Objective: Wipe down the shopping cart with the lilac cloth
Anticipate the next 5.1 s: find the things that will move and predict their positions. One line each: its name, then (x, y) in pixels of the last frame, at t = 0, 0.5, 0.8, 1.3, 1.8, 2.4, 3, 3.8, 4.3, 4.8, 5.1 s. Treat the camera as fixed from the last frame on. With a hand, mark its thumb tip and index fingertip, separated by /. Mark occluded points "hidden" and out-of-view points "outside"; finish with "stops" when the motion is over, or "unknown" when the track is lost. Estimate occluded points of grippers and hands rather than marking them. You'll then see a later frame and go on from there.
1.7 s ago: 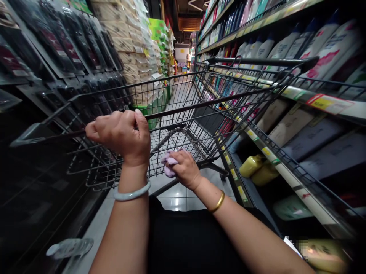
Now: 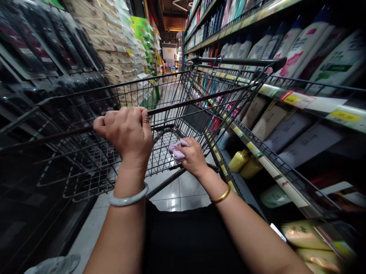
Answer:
black wire shopping cart: (160, 129) (161, 129) (160, 129) (162, 127) (162, 127) (157, 127) (169, 125) (177, 129) (182, 128) (179, 130) (177, 129)
lilac cloth: (178, 151) (183, 148) (176, 157) (188, 132) (193, 113) (193, 119) (236, 111) (203, 124) (215, 123) (191, 145) (175, 167)
left hand: (145, 110)/(147, 118) (145, 110)/(147, 118) (145, 110)/(145, 119) (147, 109)/(143, 118) (138, 112)/(134, 122) (120, 111)/(120, 124) (166, 107)/(153, 116) (181, 112)/(176, 105) stops
right hand: (180, 153)/(173, 149) (184, 151)/(178, 146) (180, 161)/(174, 158) (185, 136)/(181, 131) (191, 116)/(188, 108) (191, 121)/(188, 115) (231, 114)/(229, 109) (198, 128)/(194, 126) (210, 127)/(208, 125) (188, 146)/(185, 146) (174, 171)/(173, 170)

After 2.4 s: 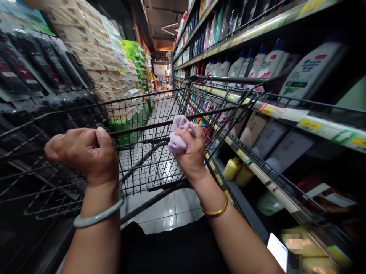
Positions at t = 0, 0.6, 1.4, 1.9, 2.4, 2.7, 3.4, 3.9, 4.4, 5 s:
black wire shopping cart: (146, 145) (157, 143) (164, 146) (170, 145) (167, 146) (165, 146) (167, 142) (167, 143) (169, 146) (155, 142)
lilac cloth: (180, 135) (219, 126) (189, 140) (200, 138) (181, 159) (168, 183) (173, 175) (200, 144) (212, 135) (235, 125)
left hand: (106, 133)/(106, 145) (152, 127)/(140, 135) (167, 130)/(163, 123) (169, 131)/(162, 121) (169, 131)/(161, 121) (169, 131)/(162, 121) (169, 129)/(160, 121) (161, 126)/(155, 127) (163, 121)/(155, 121) (216, 112)/(191, 132)
right hand: (178, 137)/(175, 131) (215, 128)/(213, 123) (185, 144)/(181, 142) (196, 142)/(195, 140) (177, 161)/(175, 161) (166, 188)/(165, 186) (170, 182)/(170, 180) (194, 147)/(191, 146) (210, 136)/(205, 131) (231, 128)/(226, 122)

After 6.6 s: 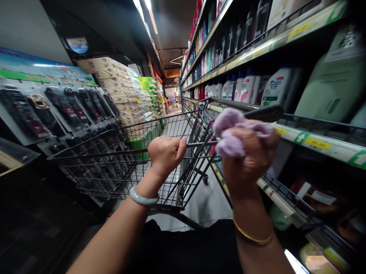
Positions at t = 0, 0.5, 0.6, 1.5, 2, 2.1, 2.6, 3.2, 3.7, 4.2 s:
lilac cloth: (233, 132) (245, 134) (258, 132) (221, 143) (197, 165) (192, 171) (179, 179) (171, 196) (176, 175) (191, 150)
left hand: (186, 138)/(178, 153) (188, 137)/(180, 152) (188, 137)/(180, 151) (187, 136)/(180, 150) (186, 133)/(180, 147) (186, 133)/(180, 147) (183, 130)/(178, 145) (180, 130)/(176, 145) (180, 130)/(176, 144) (177, 132)/(173, 146)
right hand: (228, 137)/(228, 133) (234, 137)/(235, 133) (246, 134)/(247, 131) (210, 149)/(209, 140) (194, 166)/(192, 168) (188, 169)/(188, 171) (176, 181)/(175, 180) (170, 202)/(169, 199) (175, 176)/(174, 175) (190, 151)/(188, 149)

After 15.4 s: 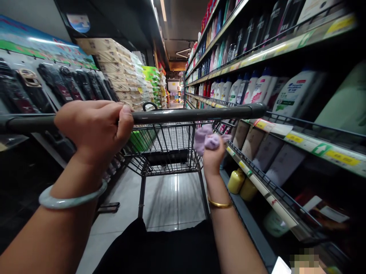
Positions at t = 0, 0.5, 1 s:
lilac cloth: (207, 139) (215, 135) (232, 142)
right hand: (209, 140)/(210, 137) (211, 138)/(212, 132) (231, 134)/(232, 135)

